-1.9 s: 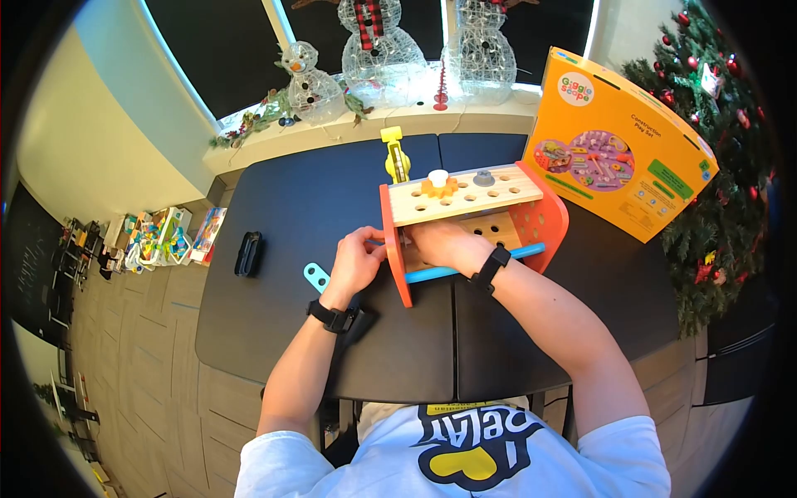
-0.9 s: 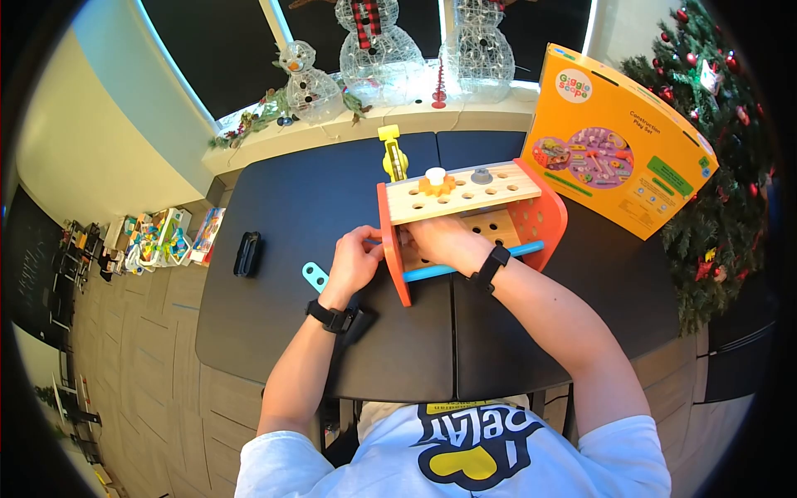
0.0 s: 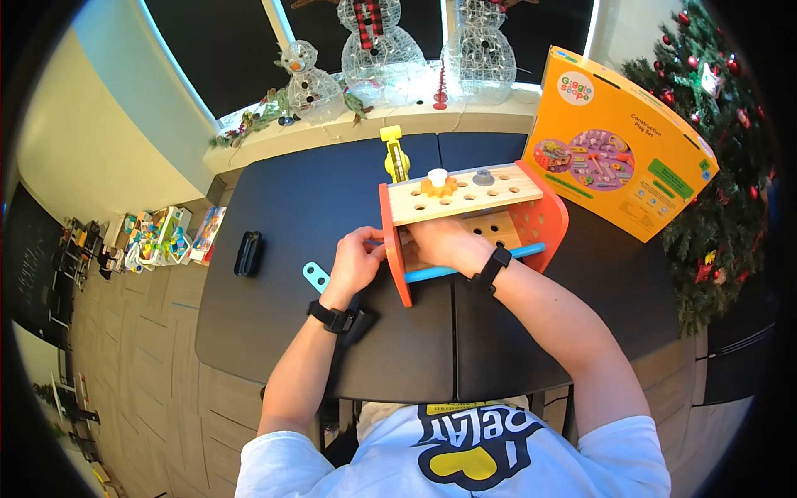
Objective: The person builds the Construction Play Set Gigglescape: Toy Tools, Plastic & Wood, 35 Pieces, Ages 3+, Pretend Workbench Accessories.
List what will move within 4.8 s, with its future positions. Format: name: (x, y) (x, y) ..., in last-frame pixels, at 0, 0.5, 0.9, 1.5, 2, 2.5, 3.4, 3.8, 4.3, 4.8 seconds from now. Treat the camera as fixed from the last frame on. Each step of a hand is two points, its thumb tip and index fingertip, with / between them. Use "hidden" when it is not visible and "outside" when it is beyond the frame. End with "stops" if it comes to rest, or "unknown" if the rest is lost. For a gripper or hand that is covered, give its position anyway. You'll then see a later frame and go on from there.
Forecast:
wooden toy workbench with red sides: (470, 218) (470, 218) (470, 218) (470, 218) (470, 218) (467, 217) (457, 196) (457, 204) (458, 203) (449, 216)
light blue strip with holes: (318, 276) (318, 276) (318, 276) (318, 276) (318, 276) (318, 276) (318, 276) (318, 276) (316, 281) (359, 222)
left hand: (385, 244)/(386, 235) (385, 244)/(386, 235) (385, 245)/(386, 236) (386, 245)/(386, 236) (367, 210)/(380, 235) (388, 205)/(399, 223) (387, 260)/(390, 206) (373, 271)/(365, 221) (338, 294)/(314, 257) (403, 243)/(367, 192)
right hand: (408, 248)/(405, 230) (407, 253)/(409, 234) (406, 256)/(404, 234) (409, 239)/(405, 230) (530, 205)/(532, 200) (545, 175)/(523, 186) (538, 219)/(532, 201) (541, 213)/(534, 209) (531, 216)/(536, 179) (521, 248)/(522, 212)

